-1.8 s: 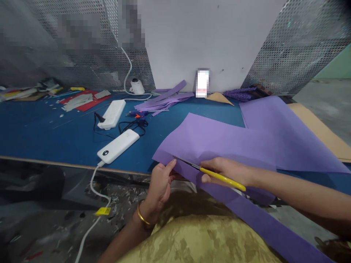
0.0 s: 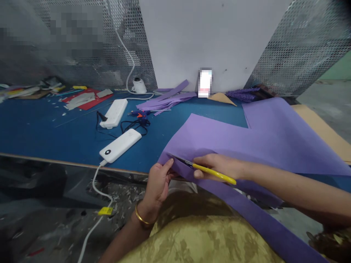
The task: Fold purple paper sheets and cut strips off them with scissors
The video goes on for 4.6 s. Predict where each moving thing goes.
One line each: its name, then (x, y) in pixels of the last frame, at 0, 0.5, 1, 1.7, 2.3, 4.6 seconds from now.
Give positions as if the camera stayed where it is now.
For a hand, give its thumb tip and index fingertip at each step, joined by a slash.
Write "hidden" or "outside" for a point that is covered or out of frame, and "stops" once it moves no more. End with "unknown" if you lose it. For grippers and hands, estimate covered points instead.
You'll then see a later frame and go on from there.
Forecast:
scissors with yellow and red handles: (200, 168) (198, 166) (196, 166) (231, 146) (263, 147) hidden
long purple paper strip: (250, 210) (248, 209) (249, 209) (250, 209) (258, 194) hidden
left hand: (178, 158)/(178, 159) (172, 155)/(171, 154) (173, 156)/(171, 157) (172, 156)/(173, 156) (180, 116)/(180, 117) (212, 194)/(209, 183)
right hand: (190, 176)/(200, 177) (189, 174)/(200, 176) (184, 174)/(196, 175) (219, 153)/(221, 146) (244, 194)/(238, 192) unknown

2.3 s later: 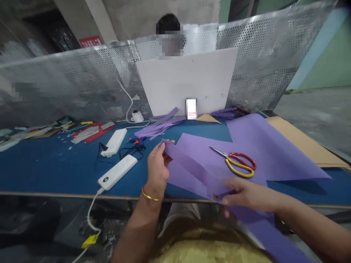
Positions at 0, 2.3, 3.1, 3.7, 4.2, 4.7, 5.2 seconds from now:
scissors with yellow and red handles: (233, 159) hidden (260, 143) stops
large purple paper sheet: (217, 164) (217, 164) (204, 160) (191, 137) (238, 156) (203, 135) (201, 152)
left hand: (165, 141)/(166, 141) (199, 210)/(201, 201) (195, 162)/(193, 166) (184, 128)/(191, 132) (216, 182)/(219, 183) (166, 124)/(170, 124) (157, 178)/(169, 171)

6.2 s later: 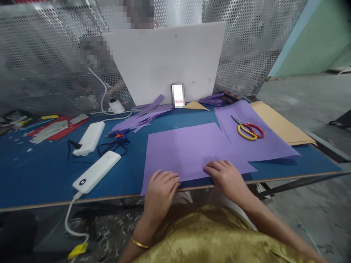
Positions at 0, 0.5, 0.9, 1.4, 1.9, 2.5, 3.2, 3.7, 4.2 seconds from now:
left hand: (179, 182)/(182, 180) (153, 179)/(156, 179) (155, 171)/(152, 176) (155, 169)/(152, 176) (155, 170)/(152, 176) (155, 170)/(151, 177) (154, 168)/(150, 169) (180, 190)/(178, 171) (198, 199)/(177, 168)
right hand: (209, 172)/(204, 170) (236, 164)/(234, 166) (233, 157)/(235, 158) (230, 154)/(238, 162) (230, 155)/(241, 163) (236, 155)/(244, 165) (237, 156)/(244, 160) (234, 170)/(229, 163) (214, 184)/(214, 164)

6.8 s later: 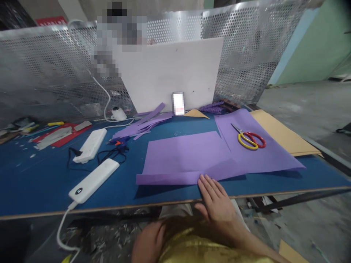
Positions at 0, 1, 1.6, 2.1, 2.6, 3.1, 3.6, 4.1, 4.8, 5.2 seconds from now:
left hand: (166, 223)/(175, 220) (159, 204)/(144, 184) (202, 211)/(195, 183) (205, 209)/(200, 181) (197, 205)/(193, 182) (152, 205)/(147, 184) (200, 206)/(199, 180) (206, 209)/(198, 180) (186, 206)/(179, 182) (154, 204)/(145, 183)
right hand: (198, 201)/(197, 183) (235, 186)/(236, 172) (207, 195)/(206, 179) (218, 190)/(222, 173) (217, 192)/(213, 178) (235, 186)/(234, 171) (195, 207)/(195, 184) (234, 187)/(235, 170) (226, 192)/(226, 174) (238, 186)/(238, 170)

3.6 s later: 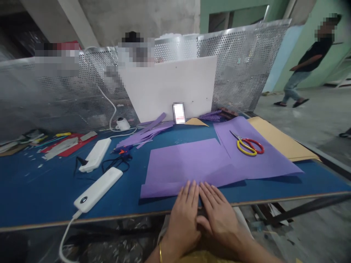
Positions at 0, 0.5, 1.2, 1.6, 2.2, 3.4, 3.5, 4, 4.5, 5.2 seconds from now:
left hand: (202, 213)/(200, 186) (208, 216)/(199, 186) (188, 213)/(181, 188) (157, 211)/(147, 191) (207, 214)/(199, 188) (197, 216)/(191, 190) (204, 217)/(202, 190) (181, 211)/(174, 187) (187, 213)/(177, 188) (182, 211)/(171, 186)
right hand: (197, 214)/(196, 190) (235, 192)/(234, 175) (227, 198)/(226, 179) (239, 191)/(238, 175) (202, 209)/(200, 188) (211, 205)/(211, 183) (201, 211)/(201, 187) (234, 194)/(232, 176) (216, 200)/(219, 181) (234, 193)/(233, 176)

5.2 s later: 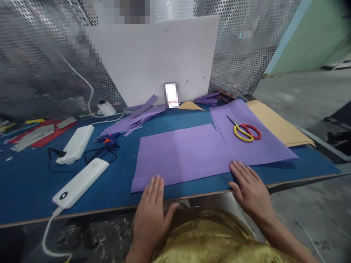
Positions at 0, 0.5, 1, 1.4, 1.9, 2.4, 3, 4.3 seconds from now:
left hand: (175, 202)/(162, 178) (177, 204)/(165, 179) (186, 203)/(177, 178) (155, 210)/(142, 185) (148, 206)/(138, 187) (145, 205)/(137, 189) (144, 188)/(134, 172) (188, 185)/(191, 178)
right hand: (228, 181)/(228, 165) (212, 188)/(215, 169) (219, 184)/(219, 168) (230, 181)/(230, 165) (233, 180)/(236, 165) (234, 178)/(236, 166) (232, 171)/(234, 157) unknown

